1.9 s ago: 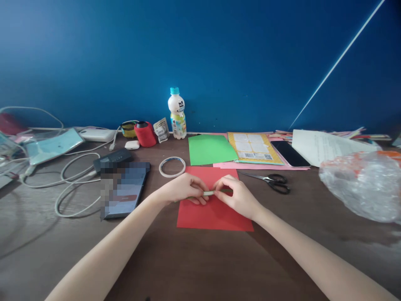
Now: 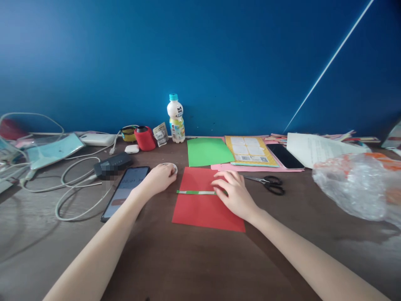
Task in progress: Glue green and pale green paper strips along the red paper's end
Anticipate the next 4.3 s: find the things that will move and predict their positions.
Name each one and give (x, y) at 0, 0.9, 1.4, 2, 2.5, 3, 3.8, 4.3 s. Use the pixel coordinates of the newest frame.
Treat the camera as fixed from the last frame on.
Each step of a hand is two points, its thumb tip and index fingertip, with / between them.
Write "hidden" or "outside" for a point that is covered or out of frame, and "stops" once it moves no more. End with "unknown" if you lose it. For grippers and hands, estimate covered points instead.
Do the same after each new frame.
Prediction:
white tape roll: (170, 170) (207, 175) (206, 174) (204, 173) (204, 174) (191, 161) (171, 167) (171, 167)
left hand: (176, 174)/(174, 177) (217, 188)/(217, 175) (216, 187)/(216, 176) (215, 185)/(217, 178) (211, 185)/(218, 178) (188, 168)/(194, 164) (207, 193)/(208, 197) (206, 189)/(207, 195)
right hand: (217, 188)/(212, 187) (218, 186)/(214, 175) (218, 185)/(216, 181) (221, 183)/(216, 181) (220, 185)/(218, 187) (222, 181)/(221, 178) (215, 193)/(215, 192) (218, 182)/(219, 178)

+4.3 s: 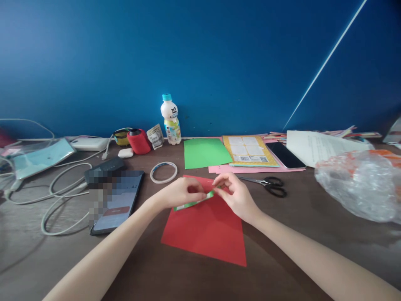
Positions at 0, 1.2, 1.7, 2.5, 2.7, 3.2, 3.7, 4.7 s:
green paper strip: (199, 201) (188, 209) (187, 210) (185, 211) (185, 211) (184, 212) (183, 214) (209, 187)
left hand: (203, 196)/(204, 201) (208, 191)/(210, 197) (207, 193)/(211, 199) (212, 192)/(211, 200) (211, 192)/(211, 199) (209, 192)/(209, 199) (213, 192)/(212, 200) (208, 191)/(213, 197)
right hand: (215, 187)/(217, 183) (217, 187)/(217, 190) (217, 188)/(217, 191) (216, 189)/(214, 191) (218, 189)/(213, 190) (213, 187)/(212, 188) (215, 185)/(216, 190) (216, 188)/(211, 189)

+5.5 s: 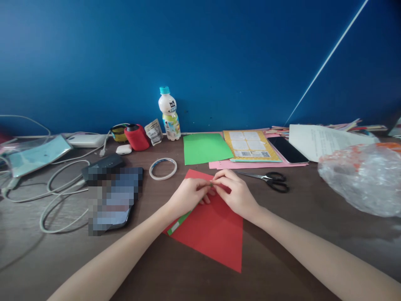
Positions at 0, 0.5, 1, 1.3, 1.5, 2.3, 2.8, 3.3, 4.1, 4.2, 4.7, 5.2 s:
green paper strip: (183, 218) (188, 212) (183, 207) (182, 197) (195, 189) (201, 169) (202, 170) (200, 165) (203, 164) stops
left hand: (209, 188)/(215, 194) (210, 190)/(215, 196) (204, 187)/(203, 192) (205, 180)/(200, 187) (219, 171)/(214, 180) (202, 172)/(200, 178) (204, 175)/(202, 181) (201, 168)/(200, 175) (201, 169)/(207, 172) stops
right hand: (216, 185)/(211, 188) (219, 183)/(215, 186) (256, 156)/(254, 160) (274, 150)/(267, 151) (233, 153)/(227, 151) (223, 156)/(223, 156) (210, 168)/(208, 171) (206, 163)/(203, 167) (208, 164)/(203, 168) stops

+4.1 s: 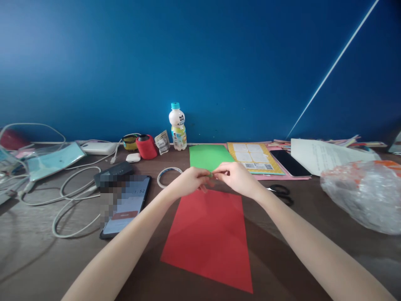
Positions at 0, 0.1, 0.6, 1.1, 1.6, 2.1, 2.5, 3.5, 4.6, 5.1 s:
green paper strip: (211, 175) (211, 175) (212, 176) (212, 176) (212, 177) (206, 179) (207, 180) (226, 189) stops
white tape backing scrap: hidden hidden hidden hidden hidden (258, 172) (270, 188) hidden hidden hidden
left hand: (210, 179)/(215, 182) (210, 180)/(215, 183) (211, 180)/(215, 184) (211, 180)/(216, 185) (211, 181)/(216, 185) (204, 183)/(208, 185) (202, 185)/(207, 189) (207, 182)/(205, 189) (208, 181)/(210, 183) (209, 181)/(210, 184)
right hand: (216, 174)/(211, 179) (216, 175)/(211, 179) (217, 174)/(211, 181) (216, 176)/(212, 181) (217, 175)/(213, 181) (263, 167)/(263, 174) (260, 168)/(256, 168) (217, 182)/(213, 181) (221, 184)/(213, 187) (221, 184)/(214, 188)

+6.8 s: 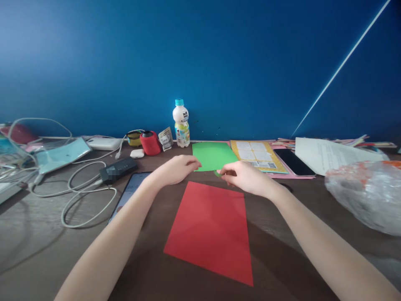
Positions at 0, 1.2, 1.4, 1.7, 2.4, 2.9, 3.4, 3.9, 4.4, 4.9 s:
green paper strip: (219, 173) (223, 166) (223, 166) (222, 164) (214, 187) (208, 202) (219, 207) (216, 206) (210, 211) (220, 181)
black smartphone: (294, 161) (294, 161) (294, 161) (294, 161) (294, 161) (294, 161) (289, 157) (289, 157) (259, 155) (205, 177)
left hand: (197, 162)/(199, 168) (115, 209)/(124, 201) (122, 211)/(129, 203) (121, 207)/(130, 198) (170, 220)/(171, 205) (205, 200)/(204, 200) (188, 196)/(192, 198) (185, 194)/(187, 200) (186, 189)/(192, 195) (186, 165)/(203, 165)
right hand: (224, 177)/(220, 180) (227, 169)/(228, 176) (227, 170)/(228, 175) (227, 169)/(226, 175) (222, 188)/(223, 195) (211, 208)/(213, 214) (287, 162)/(292, 157) (288, 164)/(299, 154) (257, 167)/(272, 144) (213, 191)/(225, 161)

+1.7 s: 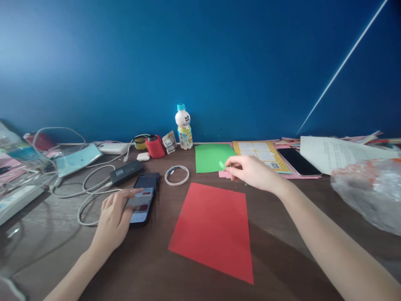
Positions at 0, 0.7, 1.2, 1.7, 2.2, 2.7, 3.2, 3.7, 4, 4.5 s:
green paper strip: (222, 165) (214, 187) (209, 202) (221, 206) (218, 205) (212, 210) (221, 181) stops
black smartphone: (298, 161) (298, 161) (298, 161) (294, 156) (294, 157) (259, 155) (206, 177) (202, 185) (203, 187) (203, 189)
left hand: (130, 205)/(137, 197) (174, 218)/(175, 204) (207, 200)/(206, 200) (191, 196)/(195, 198) (188, 194)/(191, 199) (189, 190)/(195, 195) (189, 167)/(205, 166) (186, 170)/(206, 170) (185, 170)/(206, 171) (188, 168)/(205, 167)
right hand: (228, 169)/(227, 175) (222, 188)/(224, 195) (212, 207)/(214, 212) (291, 162)/(297, 157) (292, 163)/(304, 153) (257, 167)/(273, 145) (214, 191)/(226, 162) (206, 209)/(210, 172) (208, 208)/(211, 175) (211, 212)/(211, 178)

